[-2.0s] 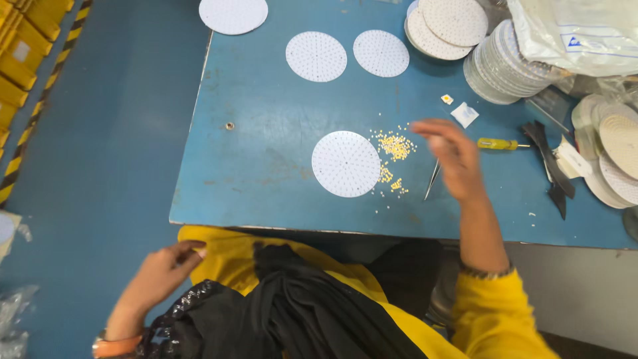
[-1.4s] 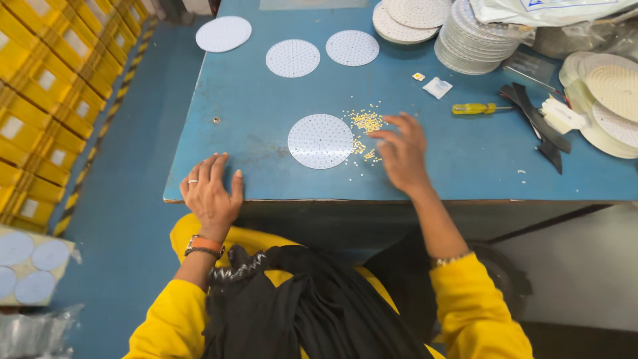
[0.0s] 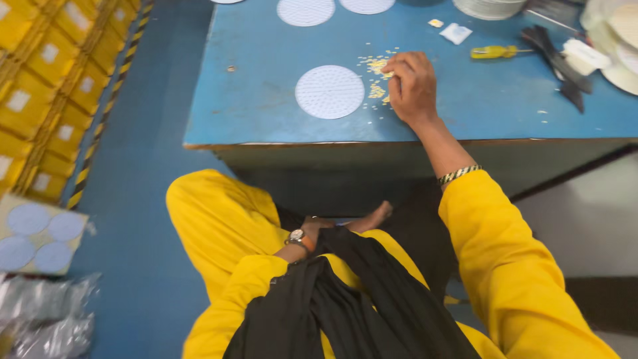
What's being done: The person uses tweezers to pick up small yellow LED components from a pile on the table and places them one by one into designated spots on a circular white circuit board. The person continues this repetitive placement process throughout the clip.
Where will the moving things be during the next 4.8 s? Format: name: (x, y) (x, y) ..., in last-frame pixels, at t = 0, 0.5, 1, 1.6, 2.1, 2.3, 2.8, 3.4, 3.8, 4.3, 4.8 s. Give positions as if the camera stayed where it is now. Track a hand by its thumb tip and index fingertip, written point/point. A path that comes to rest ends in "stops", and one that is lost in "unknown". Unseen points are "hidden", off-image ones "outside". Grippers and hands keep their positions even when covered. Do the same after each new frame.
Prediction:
metal tweezers: (427, 84) (427, 84) (426, 45) (359, 77) (324, 74) (338, 89) (366, 6) (347, 34) (352, 46) (345, 54) (320, 63)
round white circuit board: (330, 92) (330, 92) (330, 92) (308, 88) (292, 114) (284, 118) stops
pile of tiny yellow LEDs: (377, 74) (377, 74) (377, 74) (377, 74) (377, 74) (377, 74) (377, 74) (373, 85) (394, 102) (399, 98) (395, 112)
left hand: (334, 238)/(330, 231) (306, 127)/(323, 125) (313, 47)/(326, 52) (328, 58)/(344, 69) (302, 55)/(316, 81) (294, 50)/(308, 75) (294, 65)/(312, 93) (294, 63)/(317, 91) (293, 59)/(316, 82) (296, 53)/(317, 77) (292, 55)/(312, 81)
right hand: (397, 73)/(386, 70) (441, 96)/(419, 90) (458, 84)/(464, 78) (422, 117)/(406, 115) (394, 122)/(379, 130) (397, 125)/(405, 151) (427, 29)/(425, 54) (410, 65)/(417, 86) (422, 69)/(415, 90) (420, 66)/(410, 75) (385, 89)/(387, 110)

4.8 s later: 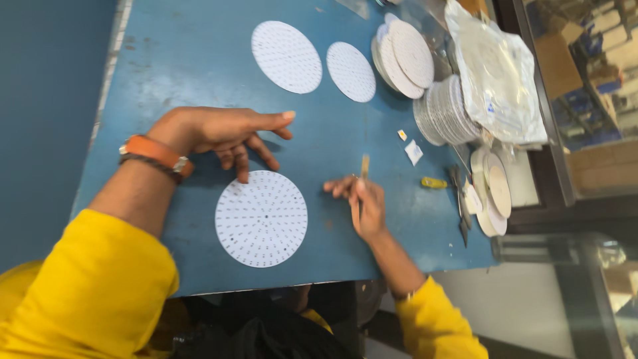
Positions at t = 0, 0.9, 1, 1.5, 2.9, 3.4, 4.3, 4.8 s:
metal tweezers: (363, 186) (412, 230) (410, 235) (347, 282) (345, 279) (301, 288) (306, 294) (313, 282)
round white circuit board: (263, 217) (263, 217) (263, 217) (263, 217) (263, 217) (235, 259) (254, 260) (257, 270)
pile of tiny yellow LEDs: (352, 197) (333, 213) stops
tiny yellow LED: hidden hidden hidden hidden (308, 257) (261, 263) (266, 270) (269, 271)
left hand: (294, 118)/(282, 134) (263, 130)/(269, 143) (262, 128)/(267, 143) (271, 143)/(274, 160) (263, 148)/(260, 165) (274, 168)/(265, 174) (271, 163)/(254, 175) (283, 171)/(268, 181)
right hand: (363, 183)/(354, 202) (415, 220)/(398, 227) (420, 224)/(399, 239) (333, 280)/(338, 273) (331, 274)/(331, 267) (286, 284)/(291, 276) (291, 290)/(293, 280) (298, 285)/(300, 273)

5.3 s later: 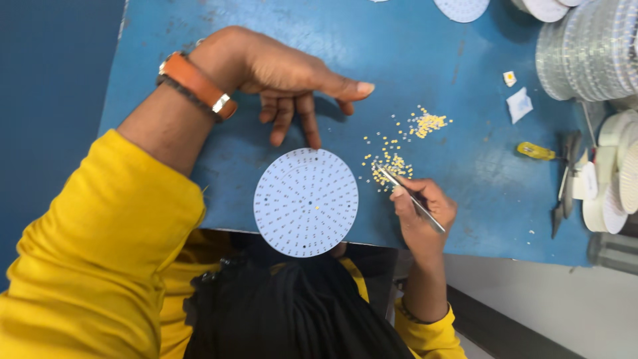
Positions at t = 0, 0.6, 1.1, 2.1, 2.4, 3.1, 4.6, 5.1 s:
metal tweezers: (413, 199) (376, 226) (341, 238) (395, 203) (344, 233) (332, 236) (367, 235) (399, 224)
tiny yellow LED: hidden (334, 191) (300, 202) stops
tiny yellow LED: hidden hidden hidden (366, 163) (307, 191) (304, 190) (301, 185) (301, 185)
left hand: (367, 98)/(341, 105) (365, 100)/(341, 109) (365, 108)/(339, 107) (369, 108)/(340, 113) (364, 110)/(339, 110) (366, 111)/(339, 109) (364, 106)/(337, 97) (356, 107)/(333, 106)
right hand: (393, 190)/(395, 183) (357, 217)/(362, 206) (324, 232)/(330, 219) (382, 192)/(386, 183) (328, 222)/(335, 215) (321, 225)/(330, 219) (349, 232)/(353, 219) (385, 219)/(389, 208)

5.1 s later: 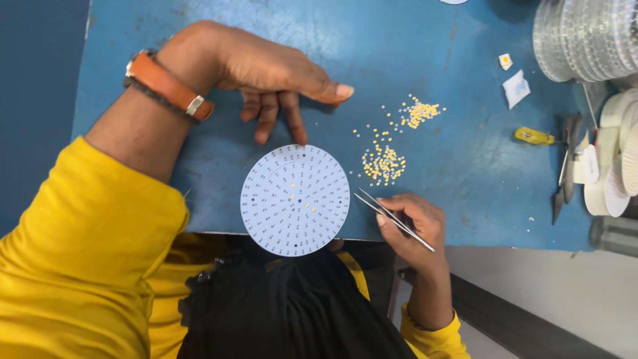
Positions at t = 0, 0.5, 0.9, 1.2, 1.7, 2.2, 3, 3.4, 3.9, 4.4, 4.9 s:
metal tweezers: (395, 220) (397, 198) (396, 199) (372, 234) (362, 239) (406, 191) (401, 191) (377, 229) (365, 236) (412, 210) (402, 212)
tiny yellow LED: hidden hidden (359, 165) (322, 215) (316, 215) (315, 208) stops
left hand: (343, 101)/(322, 97) (338, 101)/(318, 94) (339, 100)/(320, 97) (339, 101)/(318, 92) (340, 102)/(319, 95) (343, 97)/(317, 96) (339, 100)/(316, 98) (331, 98)/(308, 93) (328, 99)/(312, 88) (332, 92)/(317, 92) (333, 93)/(316, 93)
right hand: (380, 215)/(384, 204) (380, 185)/(387, 181) (378, 193)/(382, 187) (355, 232)/(358, 221) (346, 238)/(352, 225) (391, 180)/(395, 176) (386, 182)/(392, 173) (362, 227)/(366, 216) (347, 234)/(353, 223) (395, 201)/(401, 194) (386, 206)/(393, 195)

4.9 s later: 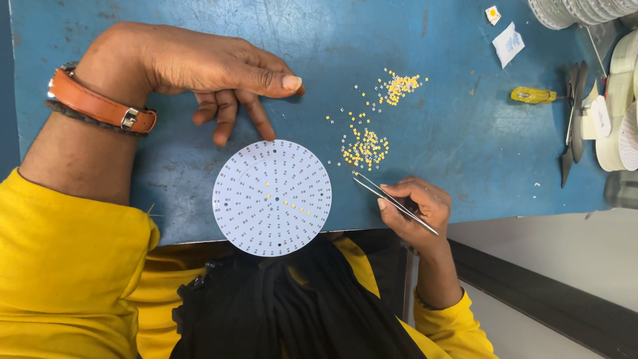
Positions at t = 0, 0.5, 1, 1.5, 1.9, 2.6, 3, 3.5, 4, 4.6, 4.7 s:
metal tweezers: (396, 203) (396, 202) (372, 231) (417, 194) (399, 200) (394, 198) (395, 198) (394, 200) (369, 239) (408, 201) (408, 200)
tiny yellow LED: (354, 173) (354, 173) (322, 215) (323, 212) (323, 212) (323, 212) (323, 212) (323, 212) hidden hidden hidden
tiny yellow LED: hidden hidden hidden hidden (350, 172) (350, 172) (350, 172) (349, 174) (321, 218) stops
right hand: (378, 198)/(385, 186) (380, 196)/(388, 188) (351, 228)/(357, 220) (400, 188)/(404, 180) (384, 197)/(391, 183) (379, 202)/(384, 183) (379, 199)/(386, 182) (378, 199)/(383, 185) (350, 235)/(357, 225) (393, 193)/(400, 185) (392, 191)/(399, 184)

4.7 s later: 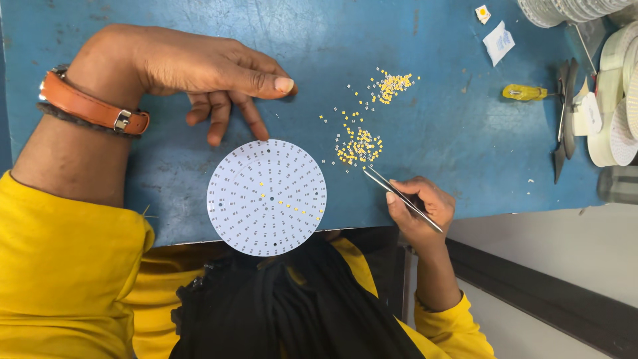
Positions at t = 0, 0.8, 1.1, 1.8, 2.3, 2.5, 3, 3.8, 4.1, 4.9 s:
metal tweezers: (403, 199) (402, 203) (394, 228) (378, 227) (365, 232) (374, 219) (505, 179) (501, 182) (516, 166) (504, 182)
tiny yellow LED: (365, 168) (362, 173) (346, 209) (327, 207) (319, 209) hidden hidden hidden hidden hidden
left hand: (289, 89)/(282, 85) (290, 91)/(284, 84) (299, 80)/(291, 81) (299, 81)/(281, 68) (303, 83)/(279, 63) (289, 80)/(281, 77) (187, 17)/outside (208, 224)/(216, 204) (202, 227)/(224, 206) (184, 242)/(221, 217)
right hand: (387, 191)/(394, 184) (387, 196)/(393, 187) (393, 238)/(389, 220) (363, 225)/(367, 217) (348, 228)/(352, 218) (359, 219)/(358, 204) (491, 172)/(488, 157) (486, 178)/(492, 164) (512, 155)/(518, 135) (503, 162)/(503, 145)

